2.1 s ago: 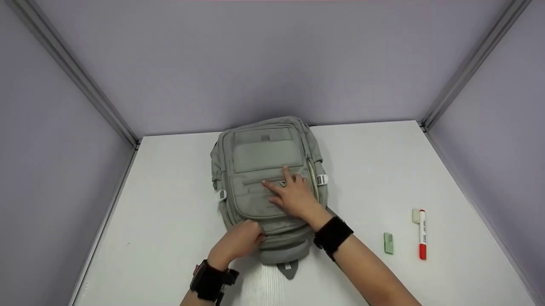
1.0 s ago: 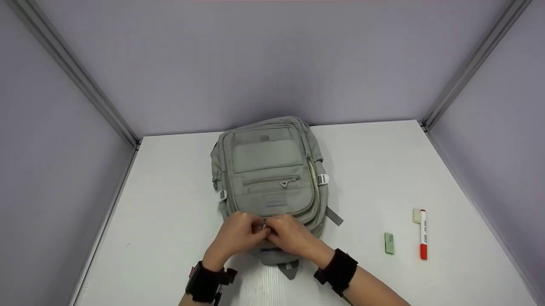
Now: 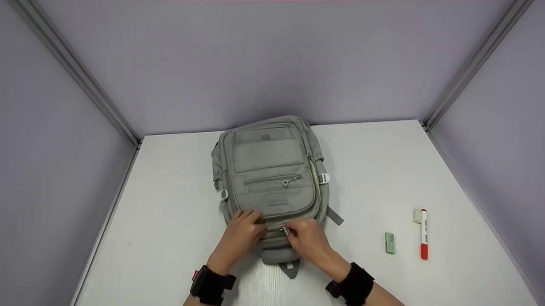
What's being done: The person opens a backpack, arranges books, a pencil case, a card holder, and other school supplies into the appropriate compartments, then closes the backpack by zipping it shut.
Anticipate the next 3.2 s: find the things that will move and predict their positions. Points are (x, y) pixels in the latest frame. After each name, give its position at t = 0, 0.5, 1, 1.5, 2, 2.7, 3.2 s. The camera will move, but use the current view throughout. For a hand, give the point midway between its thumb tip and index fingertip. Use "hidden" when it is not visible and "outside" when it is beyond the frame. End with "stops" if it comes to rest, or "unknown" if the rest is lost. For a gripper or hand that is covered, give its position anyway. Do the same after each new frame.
left hand: (264, 229) (263, 229) (281, 225) (281, 224) (281, 226) stops
right hand: (285, 230) (309, 222) (310, 224) (322, 210) (323, 188) (316, 162) (315, 156)

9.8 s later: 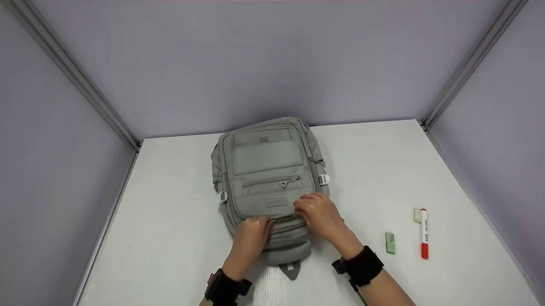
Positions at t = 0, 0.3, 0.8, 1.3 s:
left hand: (270, 222) (264, 223) (246, 223) (229, 214)

